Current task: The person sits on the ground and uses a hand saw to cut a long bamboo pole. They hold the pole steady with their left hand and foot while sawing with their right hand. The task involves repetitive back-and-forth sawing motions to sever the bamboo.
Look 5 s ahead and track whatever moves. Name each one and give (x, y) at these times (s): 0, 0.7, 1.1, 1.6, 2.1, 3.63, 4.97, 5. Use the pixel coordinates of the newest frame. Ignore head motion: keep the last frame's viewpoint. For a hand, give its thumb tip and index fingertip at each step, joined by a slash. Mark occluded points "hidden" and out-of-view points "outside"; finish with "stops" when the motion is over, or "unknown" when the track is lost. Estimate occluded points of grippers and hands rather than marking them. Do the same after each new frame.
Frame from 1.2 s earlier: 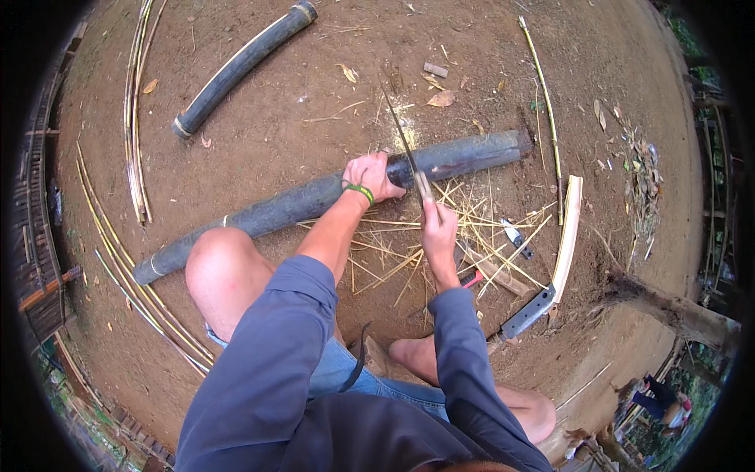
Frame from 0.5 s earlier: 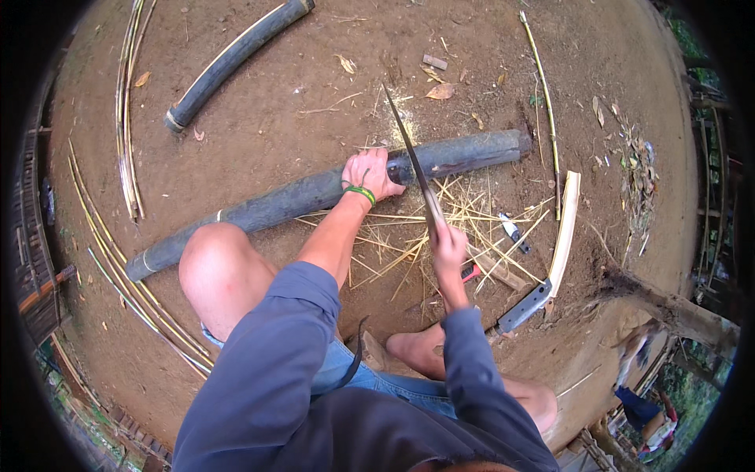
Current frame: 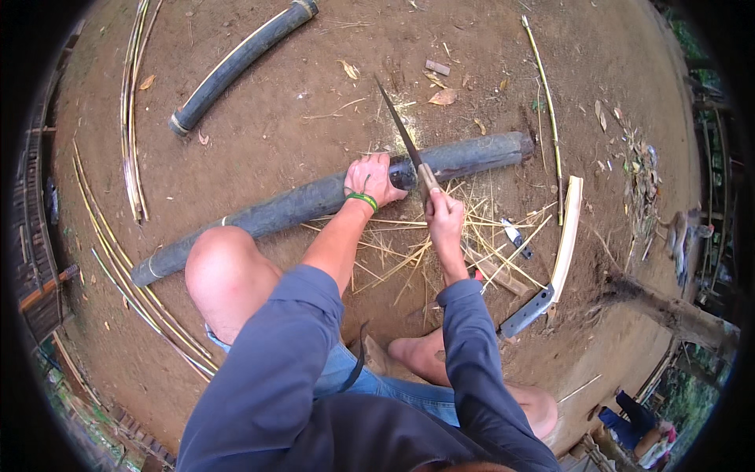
hand saw with wooden handle: (414, 155) (411, 170) (419, 193) (426, 219) (415, 184) (428, 167) (432, 249) (429, 240)
left hand: (400, 195)/(385, 166) (398, 195)/(383, 163) (394, 186)/(376, 156) (393, 184)/(372, 156) (397, 184)/(377, 156) (399, 206)/(383, 178) stops
right hand: (432, 197)/(427, 216) (437, 215)/(430, 234) (438, 247)/(431, 264) (438, 259)/(432, 265) (432, 224)/(431, 239) (445, 219)/(436, 240) (444, 292)/(440, 304) (442, 282)/(439, 295)

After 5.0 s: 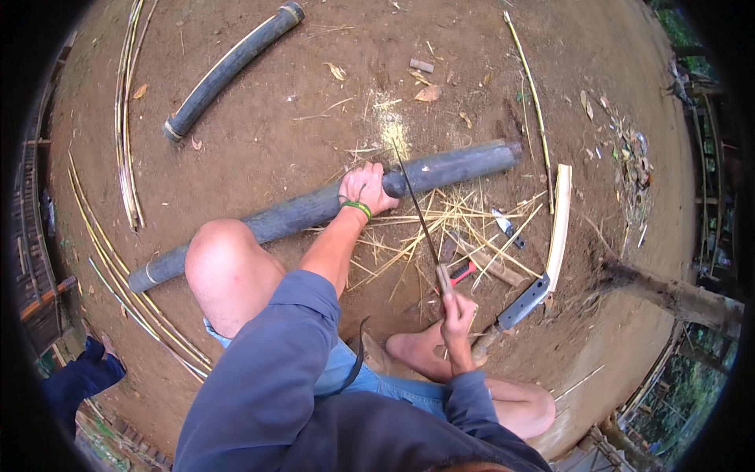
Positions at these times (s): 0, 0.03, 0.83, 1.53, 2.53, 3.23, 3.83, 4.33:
hand saw with wooden handle: (431, 244) (427, 235) (426, 221) (423, 212) (433, 223) (447, 201) (423, 194) (406, 159)
left hand: (395, 201)/(378, 176) (395, 202)/(378, 176) (395, 201)/(381, 175) (395, 202)/(382, 174) (395, 207)/(386, 175) (370, 199)/(365, 169) (402, 173)/(374, 159) (401, 170)/(373, 162)
right hand: (443, 286)/(440, 299) (441, 277)/(439, 290) (440, 268)/(437, 276) (440, 262)/(438, 273) (458, 270)/(452, 285) (464, 261)/(458, 280) (443, 245)/(442, 260) (429, 210)/(430, 227)

